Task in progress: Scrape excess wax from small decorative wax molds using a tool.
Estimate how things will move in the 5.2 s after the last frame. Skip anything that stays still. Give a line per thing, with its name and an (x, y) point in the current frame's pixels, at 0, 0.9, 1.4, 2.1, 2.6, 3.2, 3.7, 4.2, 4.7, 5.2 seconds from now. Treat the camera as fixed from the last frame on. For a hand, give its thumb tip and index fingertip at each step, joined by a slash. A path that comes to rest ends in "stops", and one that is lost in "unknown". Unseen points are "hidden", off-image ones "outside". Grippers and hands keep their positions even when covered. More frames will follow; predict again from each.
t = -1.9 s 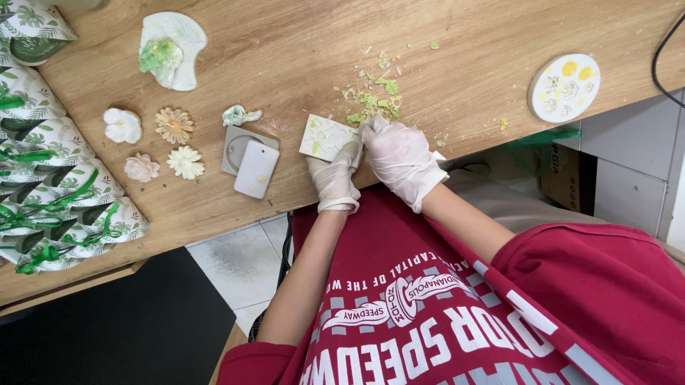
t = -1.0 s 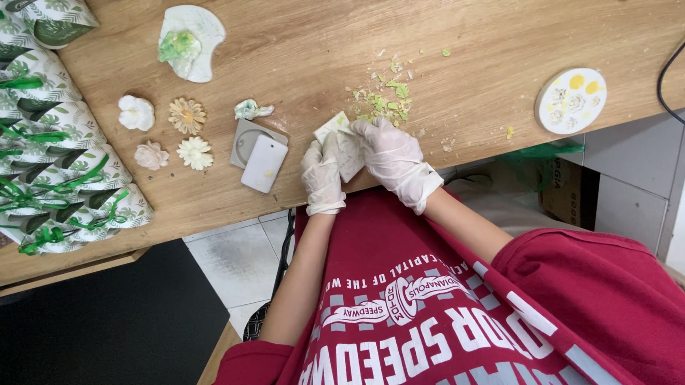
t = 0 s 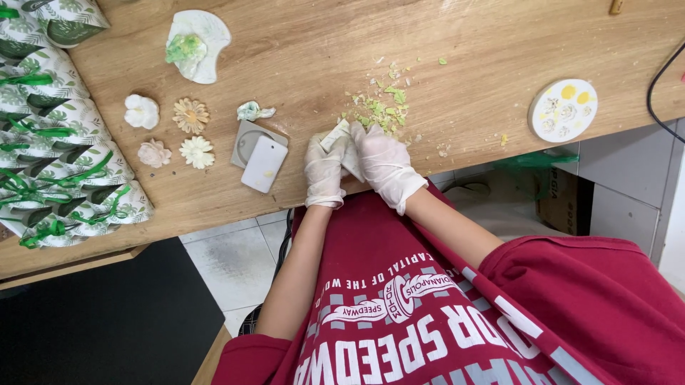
white rectangular silicone mold: (342, 148) (354, 147) (353, 149) (354, 150) (353, 149) (354, 145) stops
white plastic scraping tool: (350, 133) (368, 126) (362, 137) (362, 139) (359, 142) (366, 139) (363, 146) stops
right hand: (360, 146)/(357, 127) (370, 127)/(374, 123) (366, 143)/(361, 132) (365, 143)/(358, 135) (368, 143)/(357, 134) (370, 145)/(367, 135) (368, 150)/(355, 136) (372, 147)/(352, 138) (362, 151)/(357, 142) (373, 152)/(356, 135)

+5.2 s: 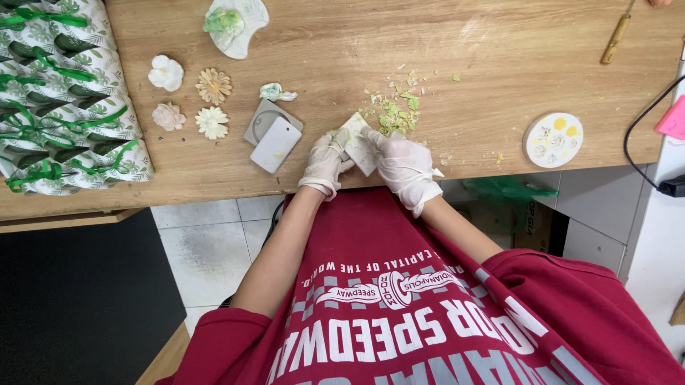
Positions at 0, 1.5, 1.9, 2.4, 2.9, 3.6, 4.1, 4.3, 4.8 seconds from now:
left hand: (342, 129)/(343, 130) (347, 127)/(357, 132) (351, 127)/(360, 136) (349, 127)/(359, 133) (349, 126)/(362, 133) (348, 126)/(357, 136) (340, 123)/(354, 131) (336, 121)/(350, 126) (330, 122)/(346, 127)
right hand: (379, 148)/(366, 130) (380, 153)/(368, 137) (372, 149)/(372, 148) (379, 155)/(371, 146) (384, 145)/(377, 130) (379, 153)/(371, 136) (381, 154)/(370, 139) (378, 150)/(372, 130) (391, 152)/(379, 126)

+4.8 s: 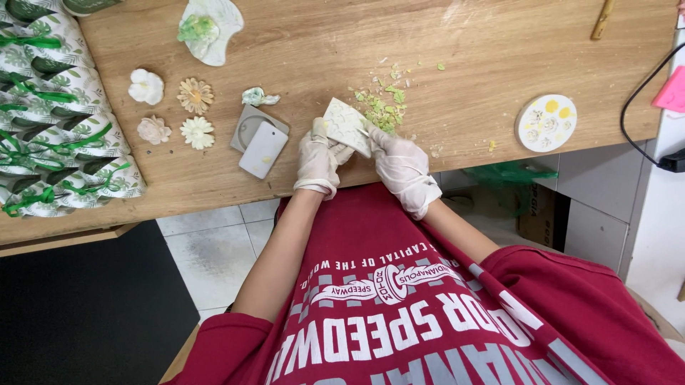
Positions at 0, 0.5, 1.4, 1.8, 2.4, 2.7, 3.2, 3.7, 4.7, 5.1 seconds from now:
white rectangular silicone mold: (348, 126) (332, 117) (342, 148) (339, 148) (340, 149) (340, 143) (336, 137) (341, 142) (349, 148) (349, 144)
white plastic scraping tool: (367, 134) (400, 107) (369, 124) (370, 122) (369, 134) (359, 128) (360, 141) (360, 134) (366, 133) (365, 122)
left hand: (317, 119)/(334, 122) (339, 120)/(329, 126) (351, 146)/(345, 121) (345, 147)/(344, 122) (349, 149)/(349, 123) (328, 125)/(337, 124) (321, 114)/(337, 118) (325, 120)/(342, 119) (335, 124)/(349, 124) (333, 124)/(352, 121)
right hand: (379, 145)/(365, 120) (399, 117)/(398, 102) (382, 134)/(373, 114) (375, 131)/(368, 119) (382, 143)/(372, 122) (376, 139)/(360, 116) (378, 143)/(360, 124) (373, 137)/(362, 122) (369, 135)/(362, 126) (373, 127)/(363, 117)

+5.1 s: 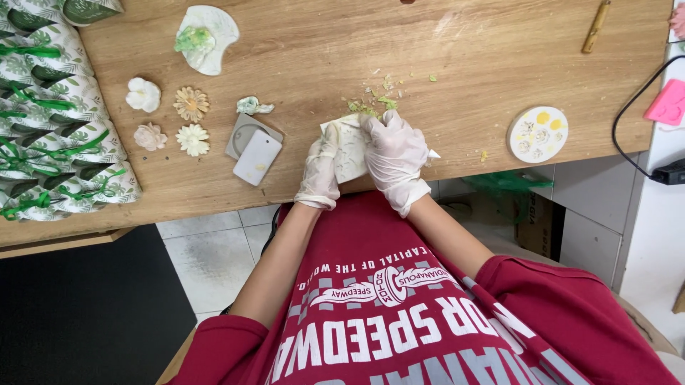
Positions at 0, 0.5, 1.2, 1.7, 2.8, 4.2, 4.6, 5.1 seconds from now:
white rectangular silicone mold: (347, 148) (344, 144) (327, 127) (328, 131) (334, 134) (282, 59) (281, 71) (281, 71)
white plastic scraping tool: (362, 126) (362, 113) (358, 138) (362, 126) (353, 139) (405, 95) (441, 85) (396, 88)
left hand: (331, 128)/(350, 125) (324, 125)/(337, 117) (298, 118)/(326, 100) (300, 130)/(319, 110) (290, 131)/(326, 114) (274, 37)/(252, 18) (297, 138)/(280, 111) (268, 197)/(262, 189)
right hand: (370, 131)/(360, 122) (374, 120)/(365, 109) (371, 145)/(358, 133) (370, 132)/(363, 122) (349, 140)/(351, 130) (417, 96)/(418, 107) (450, 93)/(438, 87) (406, 87)/(401, 82)

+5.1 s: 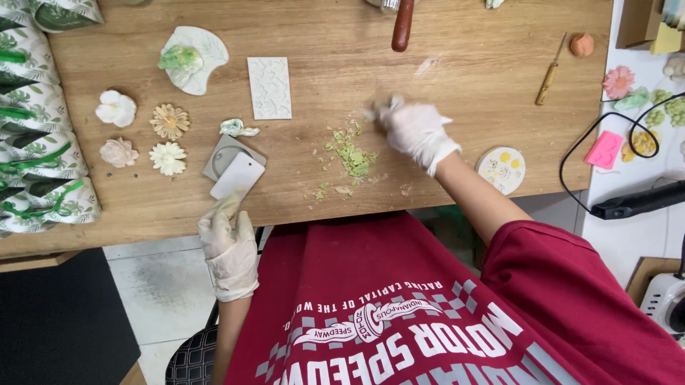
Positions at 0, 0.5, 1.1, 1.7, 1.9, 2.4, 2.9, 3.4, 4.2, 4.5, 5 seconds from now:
white plastic scraping tool: (375, 114) (351, 144) (344, 145) (355, 97) (363, 74) (329, 99) (346, 123) (372, 145) (396, 182) (454, 195) (401, 194)
pile of green wax shavings: (351, 156) (338, 162) (342, 164) (358, 165) stops
left hand: (244, 214)/(239, 206) (239, 237)/(235, 229) (239, 248)/(234, 240) (242, 240)/(237, 229) (238, 238)/(233, 227) (234, 231)/(229, 222) (238, 229)/(233, 218) (254, 211)/(253, 200) (274, 208)/(276, 197) stops
right hand: (384, 114)/(379, 109) (351, 139)/(348, 131) (346, 139)/(352, 134) (356, 96)/(365, 90) (375, 66)/(387, 68) (338, 85)/(348, 79) (342, 128)/(364, 119) (382, 142)/(381, 146) (401, 193)/(401, 194) (450, 199)/(449, 199) (407, 202)/(404, 199)

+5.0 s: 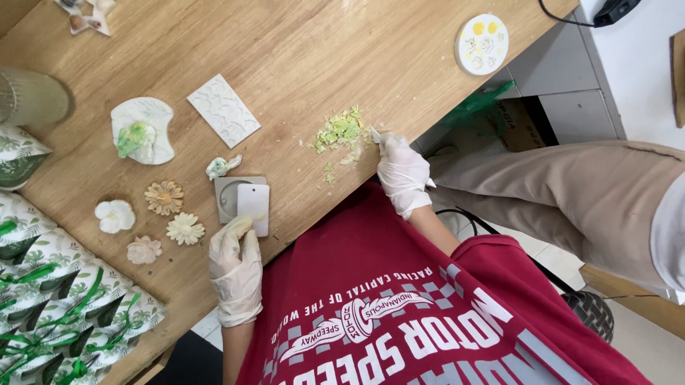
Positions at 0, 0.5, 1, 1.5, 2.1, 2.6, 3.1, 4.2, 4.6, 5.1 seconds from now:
white plastic scraping tool: (377, 137) (375, 118) (461, 61) (429, 73) outside (470, 16) (419, 38) outside outside outside
round white flower mold with yellow wax: (482, 44) (482, 44) (482, 44) (482, 44) (459, 14) outside stops
left hand: (253, 231)/(249, 221) (250, 232)/(246, 222) (244, 236)/(240, 224) (367, 97)/(363, 79) (478, 42)/outside outside (326, 117)/(288, 107) (310, 159)/(289, 152) (309, 159)/(288, 147) (316, 156)/(296, 144)
right hand: (386, 142)/(383, 140) (384, 130)/(381, 124) (469, 73)/(466, 70) (435, 83)/(435, 80) (556, 3)/(551, 8) (491, 10)/(488, 7) (435, 33)/(439, 33) outside outside outside

